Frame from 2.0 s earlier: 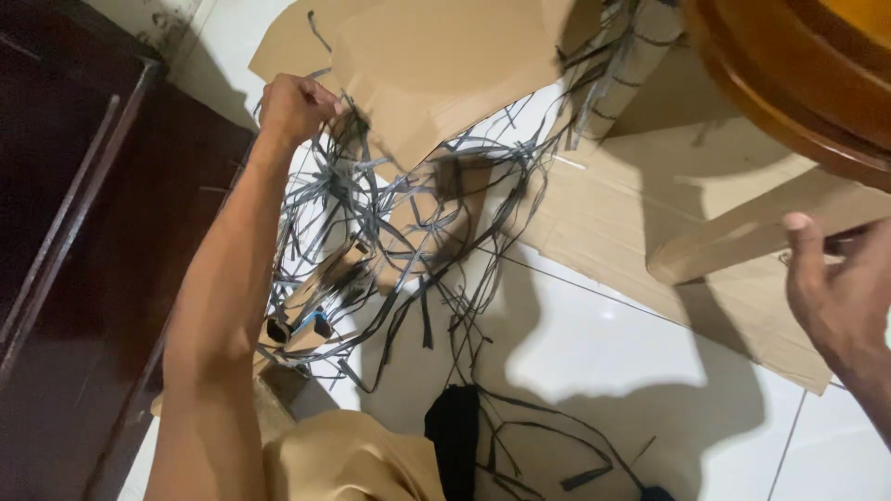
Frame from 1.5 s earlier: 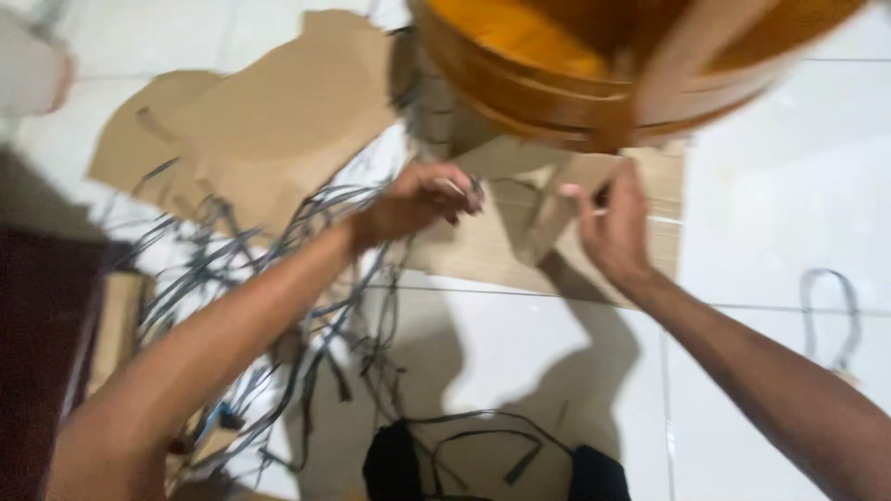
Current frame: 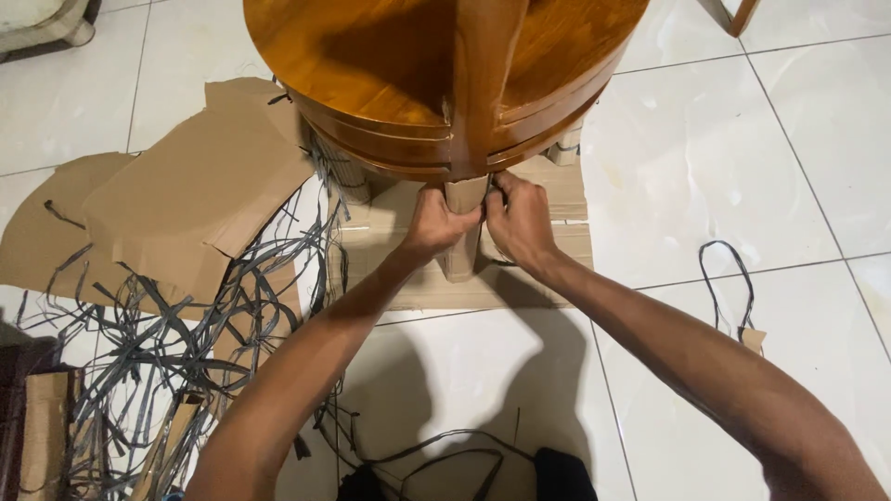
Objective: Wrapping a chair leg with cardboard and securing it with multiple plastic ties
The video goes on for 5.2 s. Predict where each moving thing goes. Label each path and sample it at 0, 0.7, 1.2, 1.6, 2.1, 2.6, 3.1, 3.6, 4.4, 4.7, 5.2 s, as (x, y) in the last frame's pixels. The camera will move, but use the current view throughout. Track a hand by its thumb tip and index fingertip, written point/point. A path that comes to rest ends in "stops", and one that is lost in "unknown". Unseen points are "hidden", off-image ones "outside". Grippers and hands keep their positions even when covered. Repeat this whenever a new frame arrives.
dark plastic tie: (490, 185) (501, 191) (498, 186) (485, 191) (480, 225) (436, 212) (473, 202) (469, 207) (472, 203) (469, 210) (467, 197)
left hand: (488, 215)/(477, 198) (428, 192)/(431, 200) (418, 184)/(425, 194) (424, 201)/(436, 209) (438, 243)/(448, 243) (471, 239)/(472, 243) (476, 241)/(470, 204) (458, 241)/(451, 229) (468, 216)/(459, 210) (465, 208)/(461, 237) (438, 192)/(449, 205)
right hand: (494, 192)/(487, 200) (446, 205)/(485, 216) (462, 206)/(497, 174) (494, 222)/(472, 213) (486, 220)/(472, 216) (460, 231)/(448, 209) (466, 219)/(467, 228) (465, 215)/(473, 232) (490, 209)/(482, 208) (482, 211)/(473, 215) (507, 197)/(502, 207)

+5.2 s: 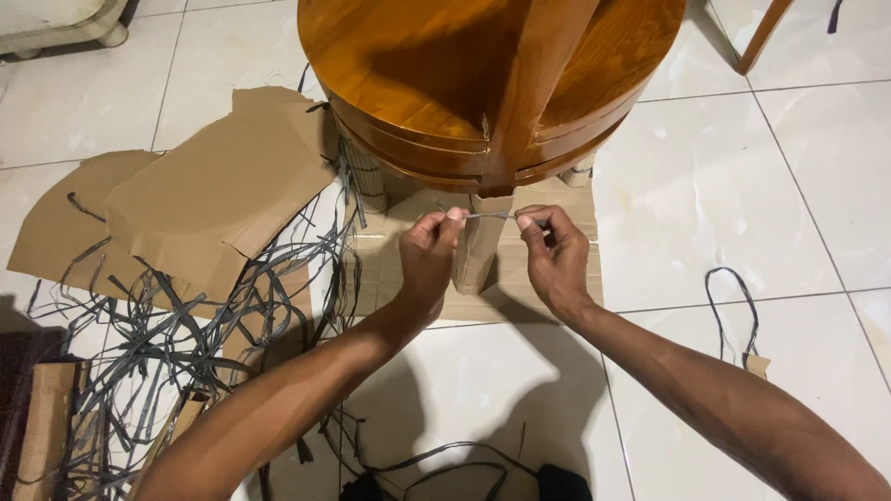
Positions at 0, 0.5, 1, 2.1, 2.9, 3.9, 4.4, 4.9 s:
dark plastic tie: (487, 216) (483, 221) (496, 214) (465, 234) (473, 226) (471, 229) (473, 229) (492, 216)
left hand: (461, 210)/(469, 222) (434, 206)/(453, 227) (468, 216)/(472, 217) (479, 241)/(486, 236) (486, 231)/(475, 243) (467, 238)/(451, 248) (492, 250)/(481, 223) (473, 226)/(475, 220)
right hand: (525, 219)/(518, 227) (524, 226)/(517, 236) (527, 220)/(525, 231) (471, 242)/(470, 244) (489, 222)/(485, 220) (486, 225)/(485, 223) (483, 232)/(482, 236) (489, 217)/(485, 214)

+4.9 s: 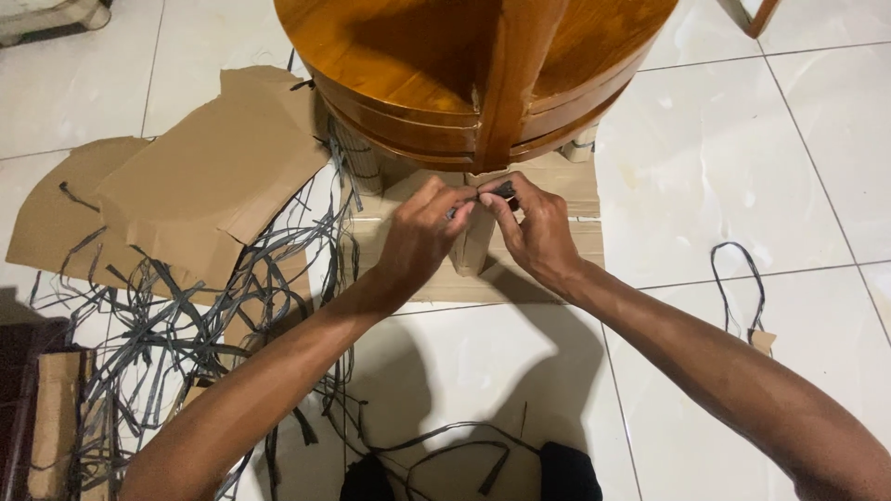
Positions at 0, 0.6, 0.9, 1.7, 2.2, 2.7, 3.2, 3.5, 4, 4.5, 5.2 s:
dark plastic tie: (490, 193) (491, 192) (492, 195) (482, 205) (486, 201) (480, 197) (482, 191) (481, 190) (485, 186) (526, 200) (526, 200)
left hand: (471, 205)/(473, 199) (476, 197)/(476, 198) (478, 200)/(475, 199) (474, 199)/(476, 198) (475, 198)/(479, 198) (486, 220)/(475, 217) (480, 211)/(476, 210) (481, 211)/(476, 207) (460, 200)/(457, 195) (253, 256)/(247, 264) (153, 356)/(159, 358)
right hand: (487, 194)/(483, 192) (483, 190)/(484, 188) (486, 191)/(487, 188) (481, 208)/(484, 195) (490, 201)/(484, 195) (502, 202)/(492, 199) (499, 205)/(488, 198) (489, 195)/(491, 198) (509, 179)/(511, 185) (524, 365)/(523, 352) (489, 357)/(490, 351)

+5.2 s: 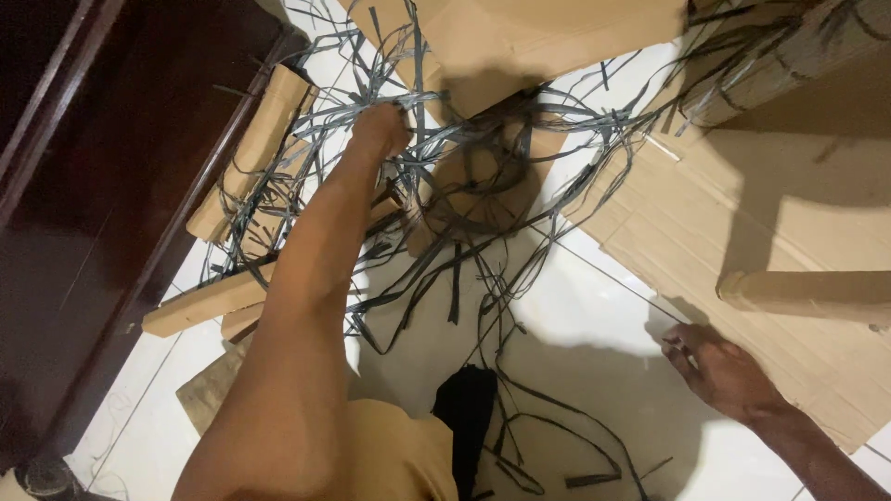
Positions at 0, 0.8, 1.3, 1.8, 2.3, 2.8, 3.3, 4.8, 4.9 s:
dark plastic tie: (404, 111) (729, 235) outside outside outside outside outside outside outside
left hand: (392, 135)/(392, 139) (701, 210)/(718, 214) (842, 279)/outside (888, 280)/outside (865, 258)/outside outside (838, 245)/(874, 254) outside/(889, 302) outside/(880, 306)
right hand: (673, 351)/(674, 345) (747, 258)/(719, 262) outside outside outside outside outside outside outside

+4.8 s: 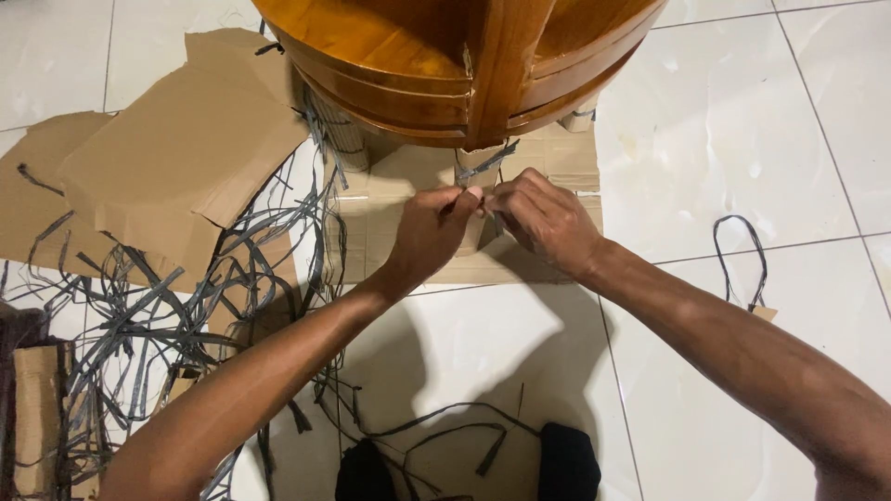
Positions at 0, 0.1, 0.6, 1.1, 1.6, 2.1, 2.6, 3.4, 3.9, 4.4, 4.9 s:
dark plastic tie: (486, 203) (488, 204) (469, 180) (471, 207) (479, 195) (493, 193) (498, 189) (454, 195) (450, 208) (461, 202) (456, 214)
left hand: (479, 190)/(463, 229) (478, 193)/(460, 234) (429, 175)/(431, 184) (416, 154)/(424, 166) (416, 162)/(428, 175) (421, 161)/(434, 174) (423, 161)/(436, 173) (427, 190)/(438, 204) (470, 219)/(460, 192) (459, 214)/(454, 211) (450, 202)/(458, 197)
right hand: (493, 202)/(496, 207) (494, 210)/(497, 211) (506, 212)/(508, 213) (503, 202)/(504, 193) (502, 228)/(506, 209) (493, 213)/(490, 217) (504, 193)/(501, 194) (469, 193)/(472, 193) (469, 205)/(471, 205) (470, 202)/(481, 210) (466, 203)/(470, 206)

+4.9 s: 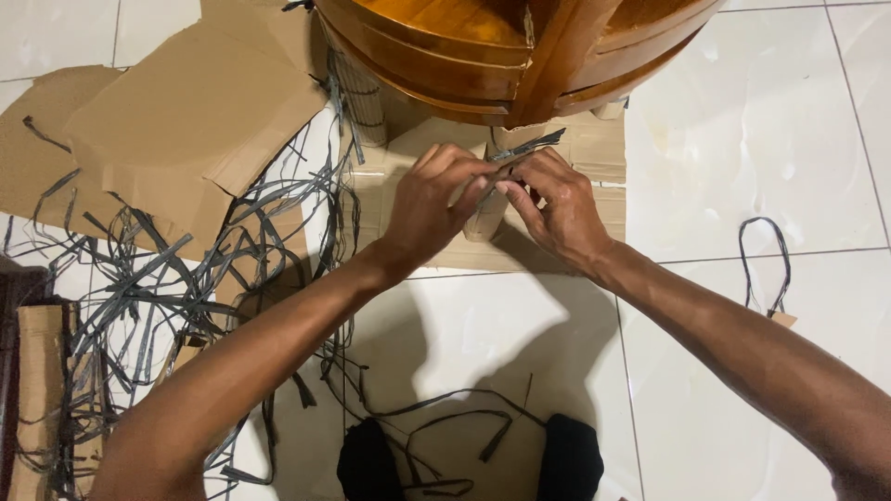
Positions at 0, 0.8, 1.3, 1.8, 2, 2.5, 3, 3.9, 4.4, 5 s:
dark plastic tie: (490, 189) (501, 174) (506, 166) (493, 167) (494, 169) (527, 190) stops
dark plastic tie: hidden hidden hidden hidden hidden hidden hidden (226, 188) (447, 263) (621, 159)
left hand: (482, 178)/(490, 174) (497, 179)/(492, 175) (502, 174)/(499, 179) (479, 163)/(486, 166) (472, 157)/(476, 162) (403, 259)/(401, 258) (185, 268)/(196, 263) (223, 202)/(227, 197) (444, 270)/(445, 263) (452, 194)/(460, 181)
right hand: (500, 180)/(503, 184) (512, 171)/(512, 173) (511, 166)/(514, 173) (514, 165)/(523, 176) (519, 168)/(526, 179) (573, 281)/(570, 261) (522, 297)/(511, 278) (470, 285)/(476, 286) (436, 277)/(442, 261) (625, 172)/(620, 173)

